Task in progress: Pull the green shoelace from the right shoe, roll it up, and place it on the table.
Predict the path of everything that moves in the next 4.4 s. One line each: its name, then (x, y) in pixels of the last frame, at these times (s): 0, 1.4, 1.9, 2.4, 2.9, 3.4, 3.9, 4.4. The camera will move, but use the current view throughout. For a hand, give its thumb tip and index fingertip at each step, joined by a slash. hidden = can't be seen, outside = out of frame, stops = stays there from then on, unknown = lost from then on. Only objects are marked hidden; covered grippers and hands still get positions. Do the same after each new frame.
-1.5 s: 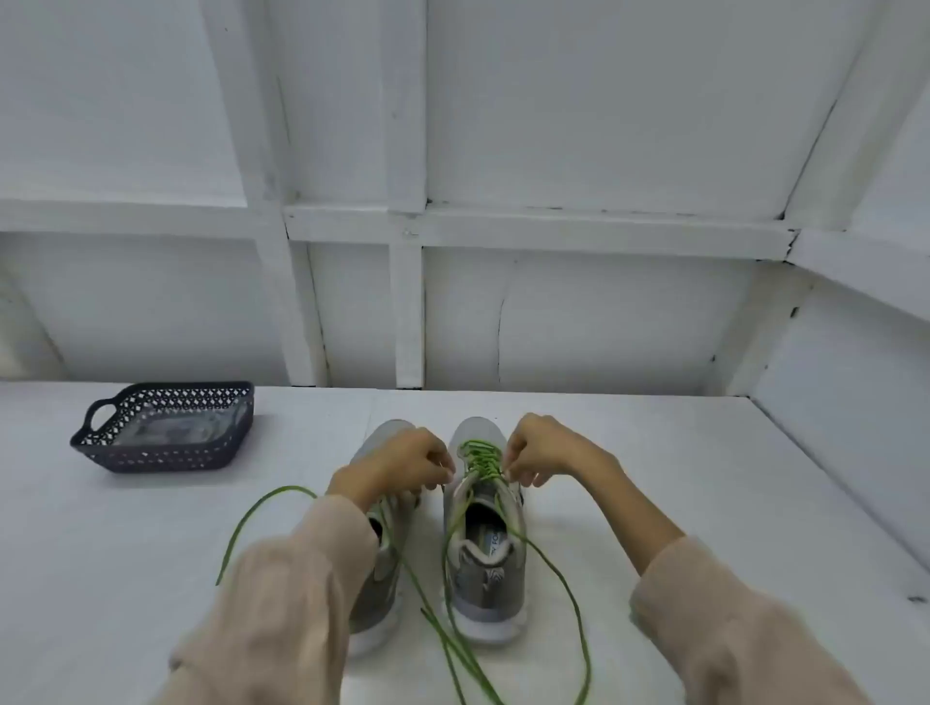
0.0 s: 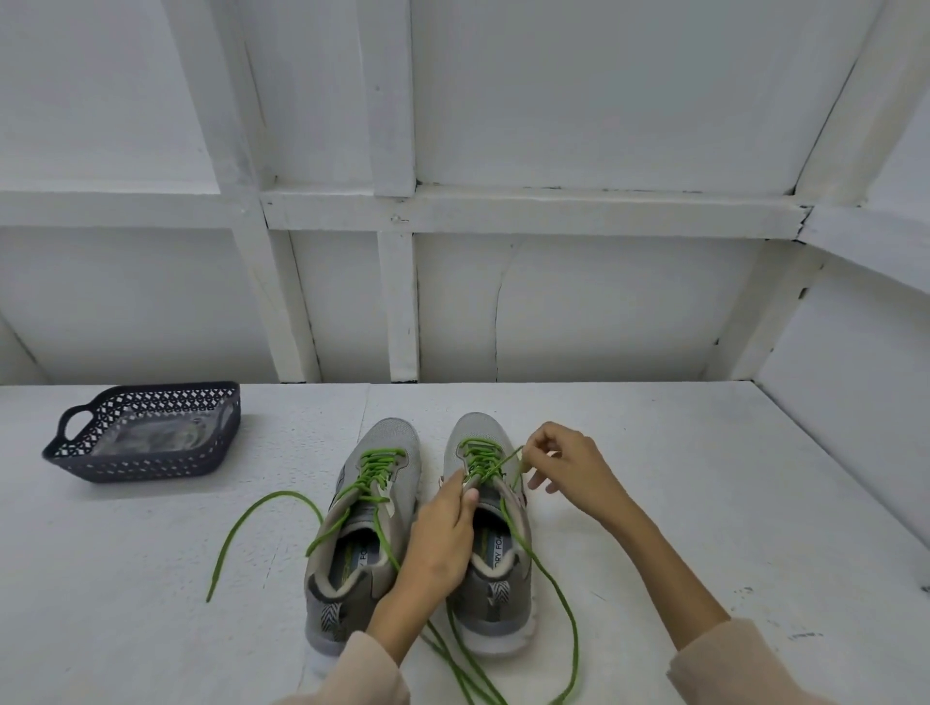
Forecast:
left hand: (473, 481)/(478, 464) (471, 480)/(475, 463) (472, 482)/(473, 464) (470, 482)/(472, 467) (455, 477)/(462, 477) (461, 455)/(451, 462) (456, 461)/(451, 469) (442, 444)/(442, 456)
right hand: (525, 452)/(527, 460) (540, 443)/(539, 455) (508, 476)/(516, 483) (553, 437)/(551, 452) (469, 494)/(486, 494) (454, 488)/(483, 491) (456, 490)/(476, 500) (463, 497)/(474, 501)

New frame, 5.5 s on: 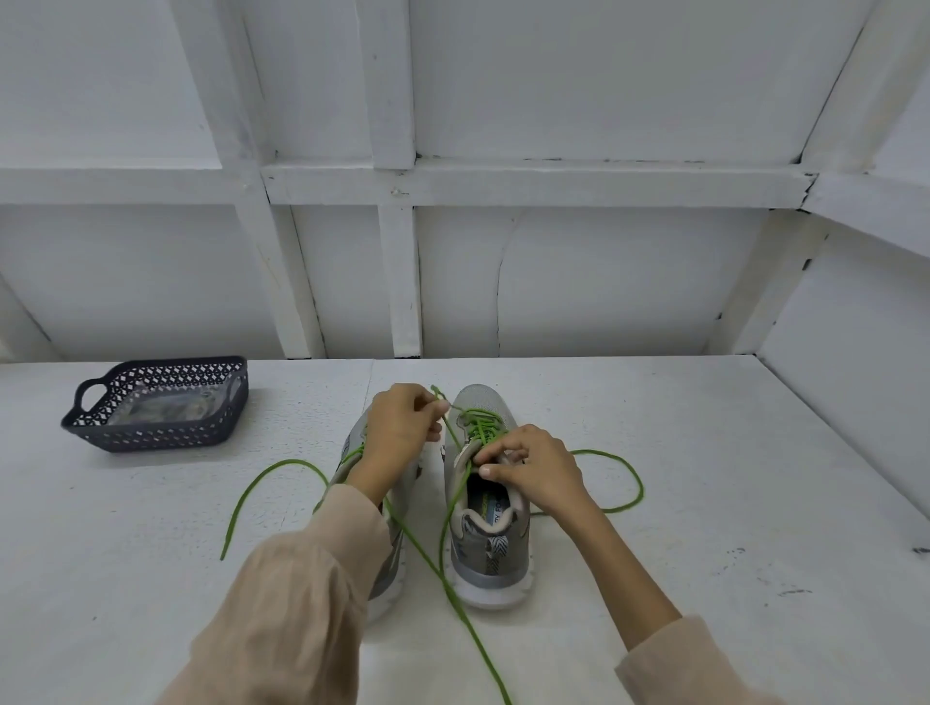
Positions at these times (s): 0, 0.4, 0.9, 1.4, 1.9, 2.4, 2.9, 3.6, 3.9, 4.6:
left hand: (446, 403)/(439, 415) (441, 401)/(434, 414) (464, 425)/(449, 442) (415, 371)/(398, 376) (471, 453)/(461, 443) (470, 452)/(461, 440) (470, 455)/(466, 442) (471, 453)/(463, 436) (473, 454)/(461, 428) (473, 453)/(461, 429)
right hand: (475, 469)/(473, 459) (475, 468)/(473, 458) (477, 465)/(473, 458) (491, 464)/(494, 457) (501, 441)/(501, 443) (500, 431)/(503, 440) (501, 429)/(504, 436) (499, 430)/(509, 446) (526, 408)/(527, 421) (540, 404)/(537, 418)

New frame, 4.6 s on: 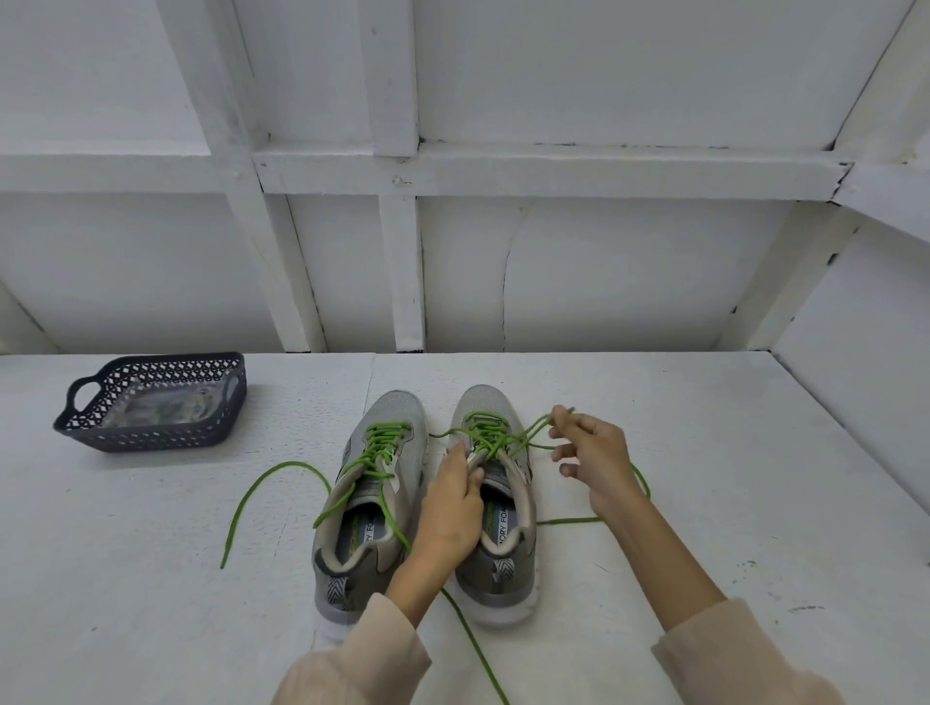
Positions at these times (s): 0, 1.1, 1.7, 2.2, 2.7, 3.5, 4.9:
left hand: (478, 462)/(466, 435) (475, 466)/(465, 438) (476, 439)/(476, 451) (467, 421)/(458, 426) (458, 418)/(460, 424) (479, 435)/(460, 450) (463, 417)/(468, 412)
right hand: (549, 412)/(545, 425) (505, 454)/(511, 464) (492, 469)/(519, 472) stops

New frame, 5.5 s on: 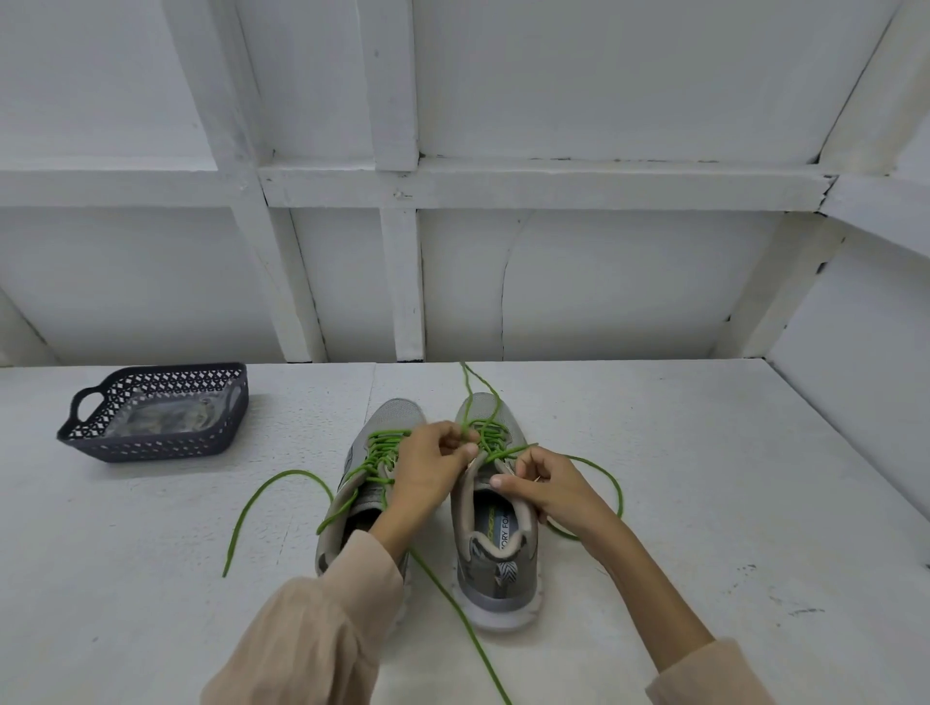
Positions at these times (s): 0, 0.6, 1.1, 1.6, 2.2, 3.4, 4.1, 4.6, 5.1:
left hand: (474, 443)/(476, 434) (470, 433)/(468, 426) (486, 477)/(480, 445) (474, 477)/(469, 443) stops
right hand: (489, 480)/(517, 480) (489, 479)/(516, 481) (516, 452)/(500, 444) (503, 453)/(505, 462) (503, 441)/(514, 443) (510, 454)/(516, 458) (501, 448)/(518, 460) (516, 433)/(527, 443) (531, 411)/(539, 428)

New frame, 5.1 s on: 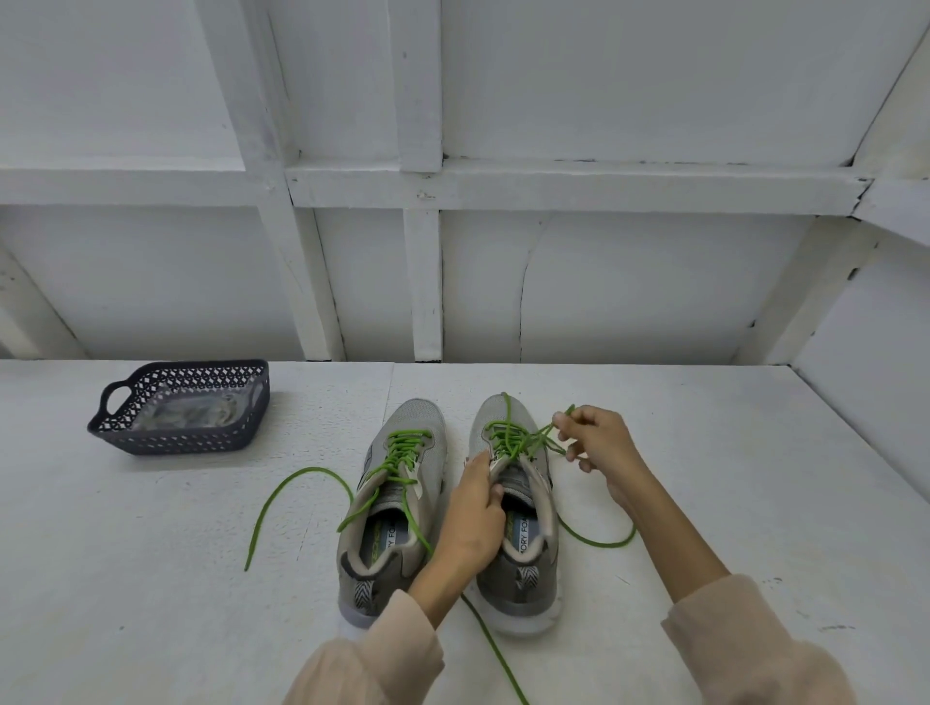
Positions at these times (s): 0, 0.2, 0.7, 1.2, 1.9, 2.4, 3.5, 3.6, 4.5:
left hand: (491, 483)/(492, 446) (492, 482)/(494, 445) (493, 481)/(494, 447) (490, 482)/(490, 448) (491, 484)/(492, 451) (491, 483)/(490, 447) (501, 441)/(483, 453) (498, 441)/(485, 448) (481, 413)/(469, 432)
right hand: (552, 415)/(560, 432) (522, 453)/(533, 465) (531, 440)/(543, 453) (547, 405)/(552, 430) (539, 422)/(547, 443) (604, 406)/(598, 423) (509, 471)/(523, 464) stops

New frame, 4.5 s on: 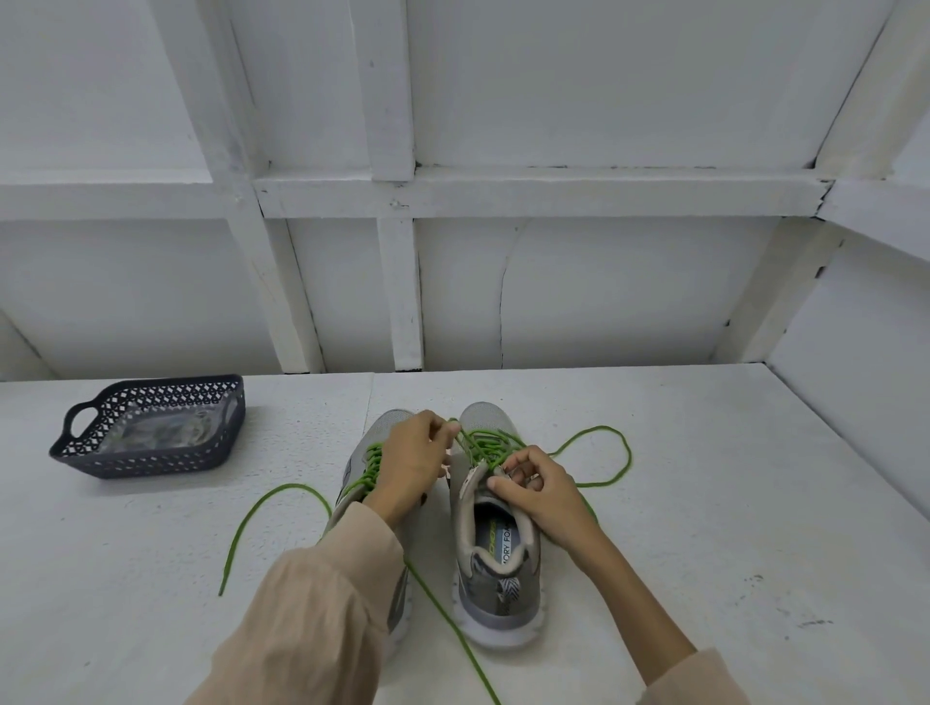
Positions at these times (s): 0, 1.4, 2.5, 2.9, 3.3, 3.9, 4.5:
left hand: (460, 422)/(449, 442) (482, 450)/(463, 463) (446, 410)/(447, 420) (482, 446)/(455, 427) (483, 478)/(465, 444) (476, 473)/(464, 441) (476, 469)/(465, 440)
right hand: (489, 478)/(504, 471) (489, 479)/(503, 472) (488, 478)/(504, 472) (518, 452)/(508, 469) (500, 458)/(499, 464) (505, 467)/(504, 466) (505, 464)/(504, 465)

